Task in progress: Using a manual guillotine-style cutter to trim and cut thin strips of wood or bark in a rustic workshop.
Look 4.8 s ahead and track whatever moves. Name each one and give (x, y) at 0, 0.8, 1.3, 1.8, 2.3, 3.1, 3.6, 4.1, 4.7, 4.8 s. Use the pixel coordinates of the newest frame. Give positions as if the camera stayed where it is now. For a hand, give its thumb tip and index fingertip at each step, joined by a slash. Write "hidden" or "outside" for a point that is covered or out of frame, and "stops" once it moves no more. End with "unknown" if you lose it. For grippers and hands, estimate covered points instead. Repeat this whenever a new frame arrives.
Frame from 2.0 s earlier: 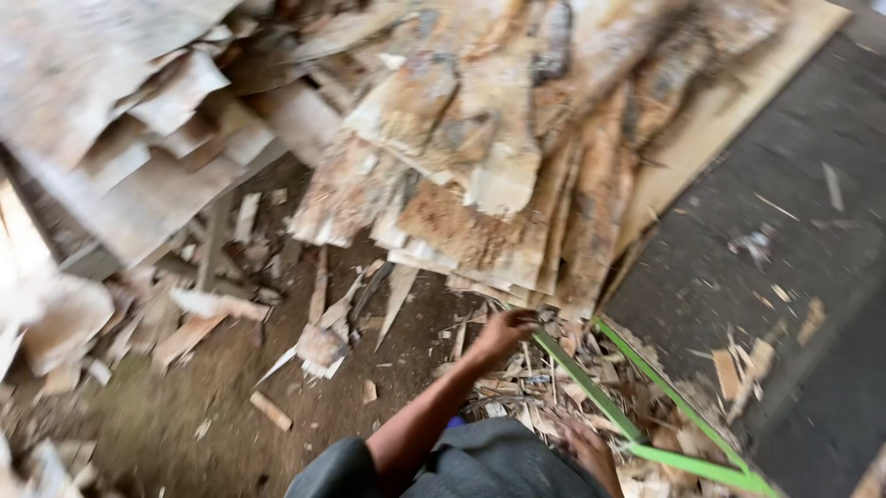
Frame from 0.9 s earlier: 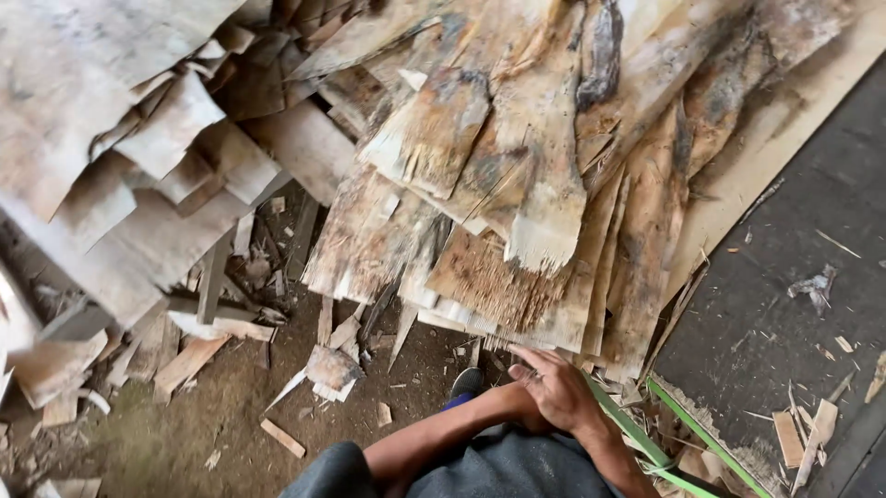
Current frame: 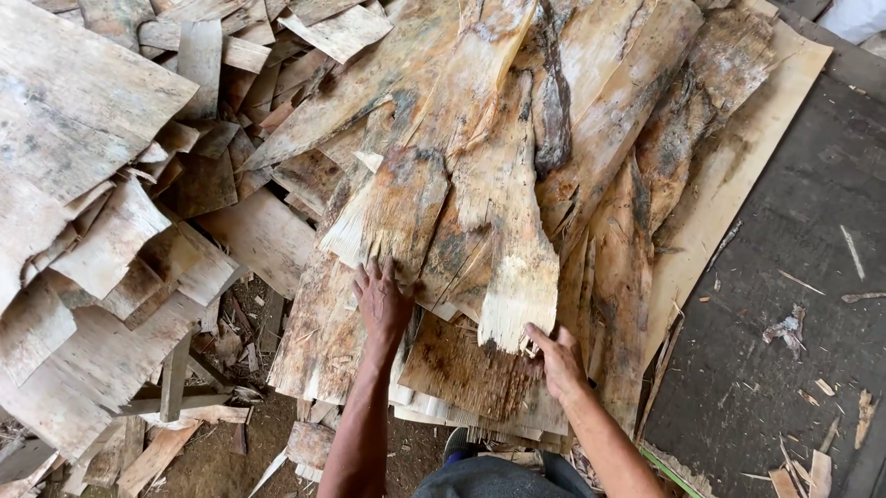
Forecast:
ragged notched wood veneer strip: (509, 228) (562, 284) (615, 386) outside outside outside (758, 497) (759, 486) (749, 492) (760, 492)
left hand: (419, 283)/(385, 255) (496, 358)/(487, 333) (563, 363)/(558, 360) outside outside outside outside/(727, 474) (723, 480)/(719, 455) (717, 480)/(710, 456) (718, 489)/(709, 465)
right hand: (528, 330)/(564, 327) (649, 448)/(643, 444) unknown

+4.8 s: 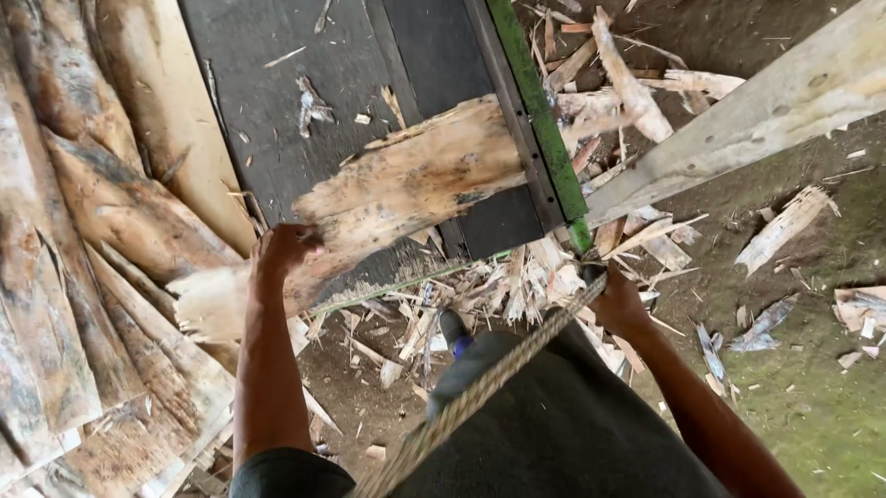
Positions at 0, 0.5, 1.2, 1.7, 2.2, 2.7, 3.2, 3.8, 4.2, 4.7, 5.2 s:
ragged notched wood veneer strip: (360, 208) (372, 226) (355, 189) (393, 160) (397, 161) (395, 161) (422, 203) (406, 199) (423, 184) (413, 154) (404, 163)
left hand: (325, 250)/(318, 238) (339, 277)/(338, 269) (350, 222)/(346, 215) (368, 208)/(346, 201) (374, 201)/(356, 200) (373, 197)/(360, 200) (341, 198)/(359, 202) (273, 251)/(275, 261) (303, 173)/(256, 182) (327, 196)/(285, 198) (360, 204)/(369, 213)
right hand: (586, 294)/(587, 273) (616, 314)/(610, 267) (593, 292)/(612, 287) (615, 293)/(596, 272) (534, 235)/(542, 229) (540, 224)/(541, 226) (592, 280)/(597, 283) (603, 200)/(608, 189) (575, 245)/(580, 230) (591, 184)/(583, 171) (638, 256)/(602, 233)

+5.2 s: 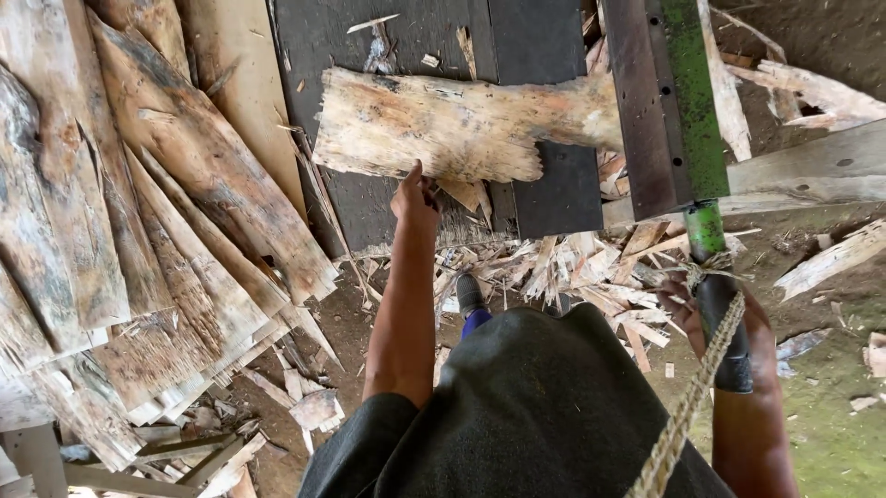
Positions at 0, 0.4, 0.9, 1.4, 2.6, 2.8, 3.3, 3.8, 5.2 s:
ragged notched wood veneer strip: (471, 125) (490, 170) (498, 162) (470, 164) (527, 108) (528, 101) (502, 105) (467, 114) (537, 96)
green guillotine blade lever: (670, 111) (674, 126) (639, 127) (610, 121) (646, 94) (631, 99) (605, 99) (620, 106) (643, 117)
left hand: (416, 163)/(423, 174) (443, 208)/(467, 207) (482, 193)/(483, 196) (484, 194)/(488, 195) (508, 137)/(483, 105) (504, 133)/(484, 104) (480, 126)/(468, 107) (537, 168)/(483, 126) (505, 150)/(490, 122)
right hand: (740, 308)/(695, 266) (689, 340)/(693, 325) (664, 326)/(668, 306) (614, 311)/(625, 285) (684, 306)/(690, 279) (655, 310)/(663, 283) (621, 304)/(634, 277) (644, 323)/(653, 293) (664, 327)/(679, 301)

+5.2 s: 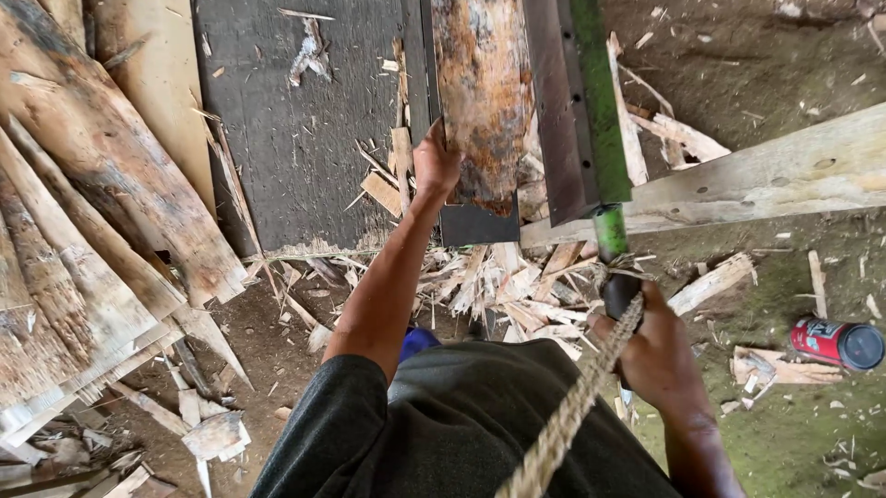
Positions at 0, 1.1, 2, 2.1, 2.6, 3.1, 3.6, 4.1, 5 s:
ragged notched wood veneer strip: (485, 97) (419, 157) (410, 121) (415, 116) (416, 118) (391, 134) (384, 124) (363, 137) (377, 89)
green guillotine blade lever: (581, 113) (564, 124) (580, 123) (600, 123) (555, 122) (560, 138) (561, 144) (554, 128) (556, 106)
left hand: (452, 146)/(438, 116) (368, 208)/(372, 173) (361, 86)/(362, 87) (360, 81)/(365, 82) (354, 92)/(354, 103) (348, 169)/(349, 160) (363, 162)/(366, 146) (372, 155)/(371, 151) (319, 99)/(246, 101)
right hand: (595, 317)/(609, 293) (564, 313)/(584, 290) (593, 325)/(612, 294) (612, 324)/(637, 292) (553, 312)/(579, 290) (557, 322)/(578, 295) (553, 313)/(581, 303) (550, 312)/(582, 291) (559, 314)/(581, 294)

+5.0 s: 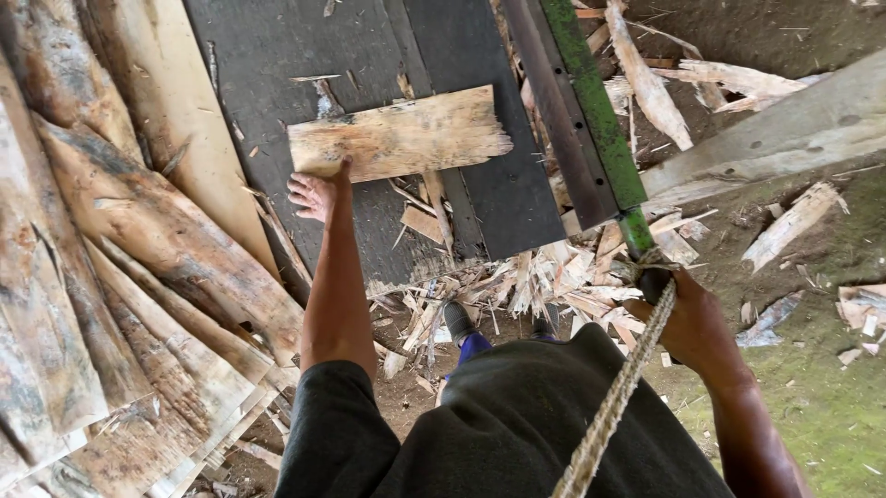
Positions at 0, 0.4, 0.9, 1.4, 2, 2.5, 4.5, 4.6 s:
ragged notched wood veneer strip: (399, 134) (411, 136) (424, 147) (429, 149) (414, 211) (317, 321) hidden hidden
green guillotine blade lever: (576, 113) (580, 116) (568, 114) (569, 114) (588, 118) (565, 79) hidden hidden
left hand: (351, 158)/(288, 175) (352, 155)/(287, 180) (351, 182)/(329, 178) (352, 185)/(333, 181) (362, 296)/(362, 290) (355, 415)/(351, 406) (153, 421)/(117, 419) (155, 420)/(115, 418)
right hand: (627, 307)/(643, 283) (630, 305)/(648, 280) (619, 300)/(636, 280) (626, 293)/(627, 278) (643, 324)/(650, 292) (609, 270)/(593, 270) unknown

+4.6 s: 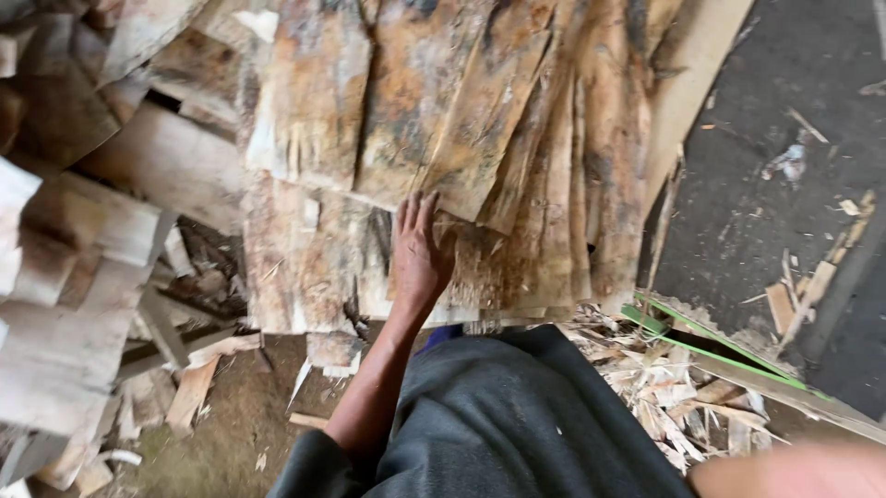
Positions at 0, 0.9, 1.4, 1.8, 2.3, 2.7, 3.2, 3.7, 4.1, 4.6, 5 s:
long split wood veneer strip: (321, 69) (321, 69) (321, 69) (321, 69) outside outside outside outside (475, 16) (605, 132) (681, 260)
left hand: (453, 231)/(432, 193) (390, 163)/(329, 134) (340, 140)/(268, 133) (296, 124)/(258, 117) (322, 128)/(281, 122) (337, 122)/(278, 113) (306, 134)/(298, 121) (422, 169)/(428, 150) (453, 176)/(434, 144) (552, 260)/(544, 214) (608, 323)/(603, 278)
right hand: (723, 250)/(800, 208) (530, 237)/(546, 208) (523, 235)/(534, 213) (504, 207)/(537, 183) (498, 190)/(533, 171) (463, 197)/(482, 168) (389, 181)/(409, 145) (433, 164)/(446, 151) (504, 210)/(514, 199) (572, 323)/(594, 302) (570, 424)/(629, 376)

